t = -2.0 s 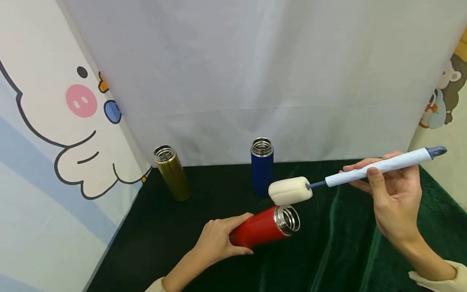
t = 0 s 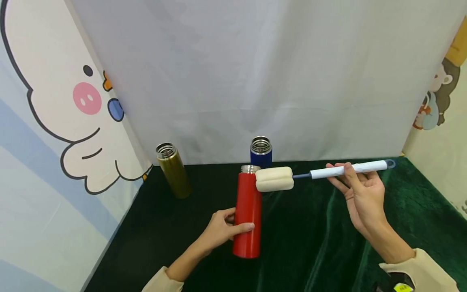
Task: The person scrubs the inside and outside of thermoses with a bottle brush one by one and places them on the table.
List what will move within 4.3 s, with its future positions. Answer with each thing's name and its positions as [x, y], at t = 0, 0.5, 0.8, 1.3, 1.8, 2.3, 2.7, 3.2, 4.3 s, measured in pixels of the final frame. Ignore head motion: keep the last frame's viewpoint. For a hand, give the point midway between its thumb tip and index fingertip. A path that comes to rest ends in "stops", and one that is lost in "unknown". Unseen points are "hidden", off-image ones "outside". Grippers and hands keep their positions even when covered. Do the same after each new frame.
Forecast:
red thermos: [248, 213] [249, 207] [242, 202] [236, 196] [241, 202] [248, 209] [237, 201] [240, 203] [241, 204]
sponge bottle brush with light blue handle: [324, 173] [300, 180] [297, 196] [300, 208] [295, 200] [291, 171] [288, 193] [289, 197] [294, 199]
left hand: [247, 214] [245, 206] [239, 199] [235, 196] [239, 202] [244, 203] [234, 198] stops
right hand: [340, 165] [312, 176] [309, 188] [309, 194] [309, 191] [301, 169] [300, 187] [297, 184] [298, 182]

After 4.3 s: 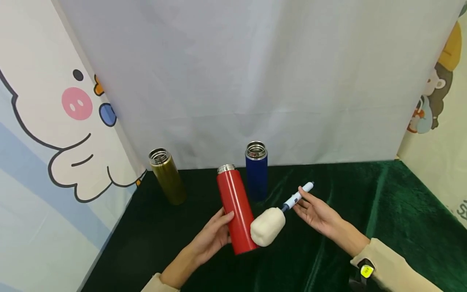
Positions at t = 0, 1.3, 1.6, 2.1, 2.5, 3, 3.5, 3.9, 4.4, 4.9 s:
red thermos: [236, 210] [240, 214] [240, 221] [225, 202] [242, 216] [235, 215] [235, 207] [240, 221] [231, 206] [243, 214]
sponge bottle brush with light blue handle: [290, 204] [284, 191] [280, 174] [284, 204] [279, 183] [281, 192] [280, 199] [278, 177] [285, 201] [281, 188]
left hand: [232, 204] [235, 209] [236, 215] [222, 196] [236, 209] [229, 205] [229, 204] [234, 212] [225, 200] [234, 207]
right hand: [293, 187] [294, 179] [293, 172] [291, 190] [294, 177] [292, 183] [287, 187] [292, 174] [294, 190] [294, 180]

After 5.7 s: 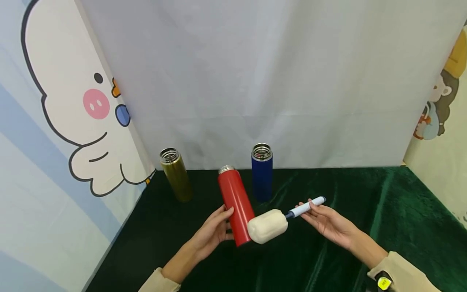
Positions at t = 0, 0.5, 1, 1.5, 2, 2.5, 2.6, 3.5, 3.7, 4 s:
red thermos: [237, 205] [247, 223] [238, 211] [234, 207] [245, 219] [234, 204] [235, 205] [237, 213] [229, 205] [230, 206]
sponge bottle brush with light blue handle: [294, 213] [286, 190] [285, 203] [288, 210] [282, 181] [289, 217] [290, 217] [280, 197] [288, 213] [290, 210]
left hand: [233, 201] [243, 212] [234, 205] [231, 201] [237, 208] [228, 200] [230, 201] [231, 208] [225, 202] [226, 203]
right hand: [302, 198] [296, 181] [295, 193] [294, 196] [294, 180] [296, 203] [296, 202] [292, 192] [295, 199] [294, 196]

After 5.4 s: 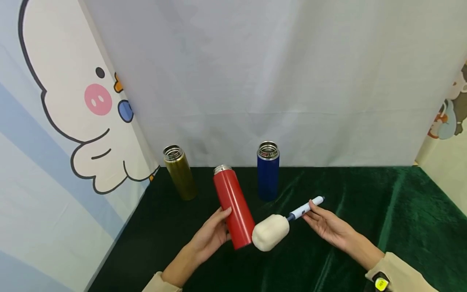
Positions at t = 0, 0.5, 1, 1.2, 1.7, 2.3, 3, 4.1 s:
red thermos: [234, 207] [246, 221] [241, 211] [237, 203] [245, 215] [233, 203] [244, 224] [227, 205]
sponge bottle brush with light blue handle: [296, 214] [290, 187] [293, 200] [297, 211] [284, 188] [290, 203] [285, 184] [290, 219]
left hand: [230, 201] [239, 214] [236, 205] [232, 199] [240, 209] [230, 200] [241, 217] [226, 202]
right hand: [302, 199] [300, 179] [304, 190] [302, 197] [294, 179] [301, 194] [294, 179] [302, 192]

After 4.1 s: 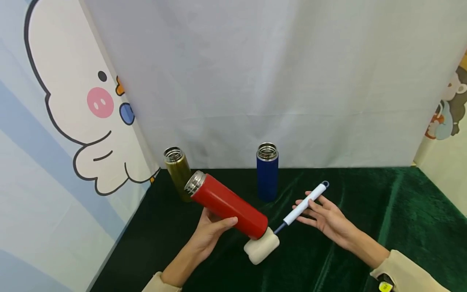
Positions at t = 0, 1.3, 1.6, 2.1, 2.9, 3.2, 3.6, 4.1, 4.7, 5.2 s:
red thermos: [227, 205] [225, 202] [221, 181] [220, 173] stops
blue thermos: [267, 172] [267, 172] [267, 172] [267, 172] [267, 172] [267, 172] [259, 196] [257, 214] stops
sponge bottle brush with light blue handle: [289, 219] [309, 213] [315, 212] [318, 213] [346, 198] [360, 192] [353, 189] [305, 154] [269, 154] [258, 174]
left hand: [225, 202] [225, 196] [222, 180] [220, 173] [255, 177] [262, 173] [257, 195] [254, 210] stops
right hand: [300, 193] [319, 194] [324, 196] [328, 200] [352, 189] [366, 187] [360, 180] [319, 140] [272, 120] [251, 147]

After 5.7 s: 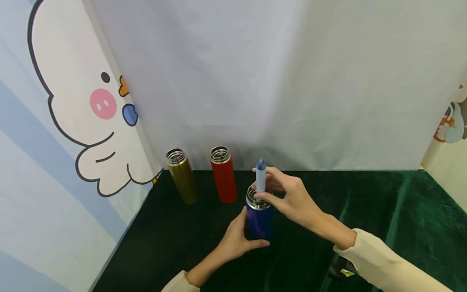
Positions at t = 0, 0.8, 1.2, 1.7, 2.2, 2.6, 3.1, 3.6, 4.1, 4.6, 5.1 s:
blue thermos: [260, 219] [251, 216] [253, 218] [249, 216] [253, 217] [254, 217] [255, 217] [259, 218] [256, 216] [254, 213] [251, 210]
sponge bottle brush with light blue handle: [260, 193] [280, 199] [280, 205] [270, 206] [282, 198] [275, 206] [295, 194] [281, 206] [299, 187] [283, 189] [278, 187]
left hand: [258, 214] [245, 217] stops
right hand: [252, 182] [299, 176] [297, 186] [274, 193] [300, 175] [280, 196] [317, 169] [287, 194] [323, 160] [301, 168] [297, 165]

